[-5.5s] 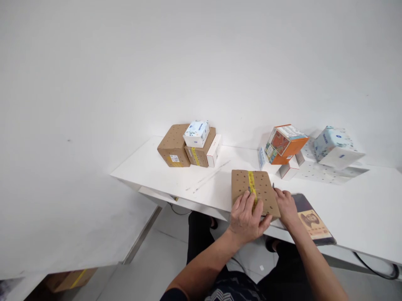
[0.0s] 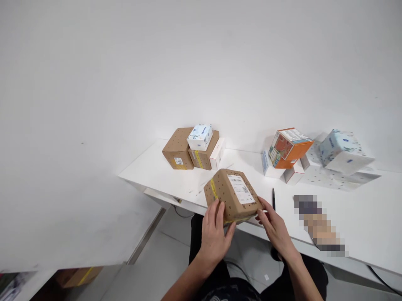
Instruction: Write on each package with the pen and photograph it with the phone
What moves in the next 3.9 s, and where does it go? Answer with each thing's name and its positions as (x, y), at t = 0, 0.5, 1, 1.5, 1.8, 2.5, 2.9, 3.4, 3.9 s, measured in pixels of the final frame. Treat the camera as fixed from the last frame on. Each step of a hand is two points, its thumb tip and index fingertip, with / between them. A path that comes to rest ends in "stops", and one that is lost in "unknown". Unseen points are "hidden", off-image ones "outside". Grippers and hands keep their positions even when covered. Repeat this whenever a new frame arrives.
brown cardboard box with yellow tape and shipping label: (232, 196) (233, 182) (232, 181) (238, 171) (250, 156) stops
flat white box: (217, 154) (217, 154) (217, 154) (217, 154) (217, 154) (216, 164) (234, 208) (246, 206) (249, 209)
left hand: (231, 221)/(225, 203) (233, 203)/(224, 189) (227, 198)/(208, 182) (231, 187)/(220, 174) (235, 168)/(227, 159) (213, 173)/(209, 169) (212, 195)/(210, 195) (218, 197)/(221, 198) (219, 198)/(222, 203)
right hand: (259, 209)/(257, 198) (261, 208)/(261, 201) (281, 204)/(282, 200) (251, 193)/(254, 184) (257, 201)/(259, 194) (262, 218)/(261, 213) (259, 216)/(258, 210) (267, 224)/(268, 215) (271, 219)/(272, 208)

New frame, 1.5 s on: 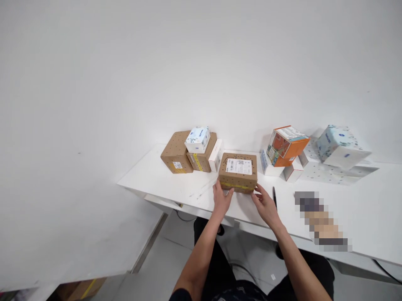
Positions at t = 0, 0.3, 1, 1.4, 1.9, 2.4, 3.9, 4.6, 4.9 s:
brown cardboard box with yellow tape and shipping label: (238, 172) (249, 156) stops
black pen: (274, 199) (274, 199) (274, 199) (274, 199) (274, 199) (274, 199) (292, 206) (276, 196) (274, 200)
flat white box: (216, 155) (216, 155) (215, 167) (236, 210) (248, 207) (251, 210) (251, 200) stops
left hand: (232, 188)/(219, 177) (234, 169)/(226, 160) (212, 176)/(209, 172) (213, 198)/(211, 198) (219, 200)/(222, 200) (220, 201)/(223, 205) (251, 213)/(249, 204) (253, 211)/(251, 203) (254, 211)/(252, 202)
right hand: (252, 194)/(254, 184) (259, 202)/(260, 194) (264, 218)/(263, 213) (262, 217)/(260, 210) (270, 225)/(270, 215) (273, 219)/(274, 207) (294, 206)/(288, 203) (264, 187)/(263, 196) (259, 189)/(257, 197)

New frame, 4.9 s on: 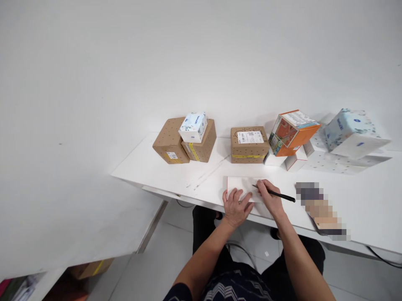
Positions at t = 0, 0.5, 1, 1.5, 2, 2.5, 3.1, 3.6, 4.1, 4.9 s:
smartphone in a picture case: (320, 209) (320, 209) (320, 209) (320, 209) (320, 209) (320, 209) (316, 204) (316, 206) (324, 216) (261, 218)
black pen: (274, 193) (269, 190) (267, 191) (268, 191) (296, 203) (277, 196) stops
right hand: (259, 181)/(256, 188) (255, 181)/(257, 191) (255, 181)/(257, 191) (255, 182)/(257, 192) (289, 190)/(287, 186) (283, 193)/(277, 181) (304, 202)/(318, 196) (306, 203)/(320, 197) (336, 213)/(315, 202) (268, 208)/(249, 205)

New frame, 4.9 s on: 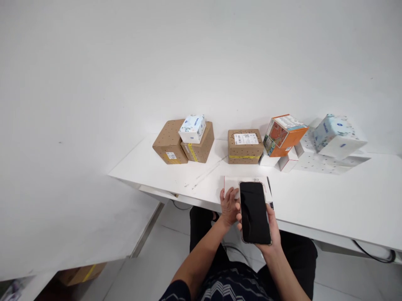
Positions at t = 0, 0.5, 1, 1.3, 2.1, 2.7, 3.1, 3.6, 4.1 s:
smartphone in a picture case: (255, 212) (255, 209) (255, 207) (261, 207) (313, 202) (316, 205) stops
flat white box: (247, 187) (247, 187) (247, 187) (247, 187) (249, 188) (232, 145) (239, 133) stops
small white and blue tissue pack: (192, 129) (192, 129) (192, 129) (192, 129) (192, 129) (192, 129) (192, 129) (193, 130) (238, 191)
right hand: (262, 203)/(244, 200) (263, 200)/(243, 197) (262, 199)/(244, 194) (269, 198)/(251, 194) (300, 200)/(310, 194) (291, 199)/(288, 197) (287, 199)/(285, 198) stops

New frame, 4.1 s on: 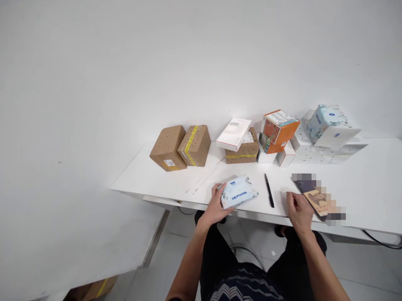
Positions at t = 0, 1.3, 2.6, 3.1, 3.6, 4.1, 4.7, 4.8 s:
left hand: (232, 210)/(224, 185) (223, 200)/(224, 187) (225, 195)/(226, 186) (228, 203)/(227, 192) (227, 202)/(227, 194) (226, 194)/(228, 196) (224, 191)/(225, 195) (224, 190)/(225, 194)
right hand: (289, 195)/(286, 195) (262, 199)/(259, 193) (262, 193)/(259, 184) (258, 201)/(260, 192) (262, 202)/(261, 192) (272, 197)/(269, 191) (272, 191)/(271, 182) (274, 190)/(274, 183)

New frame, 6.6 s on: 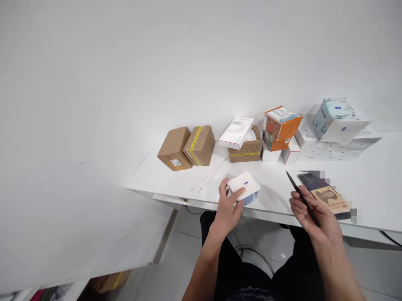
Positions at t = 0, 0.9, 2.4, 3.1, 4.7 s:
smartphone in a picture case: (326, 196) (326, 196) (326, 196) (326, 196) (252, 214)
black pen: (303, 199) (250, 178) (281, 182) (274, 189) (274, 189)
right hand: (305, 196)/(299, 190) (249, 173)/(250, 176) (274, 173)/(272, 172) (291, 184)/(293, 175) (263, 199)/(234, 202)

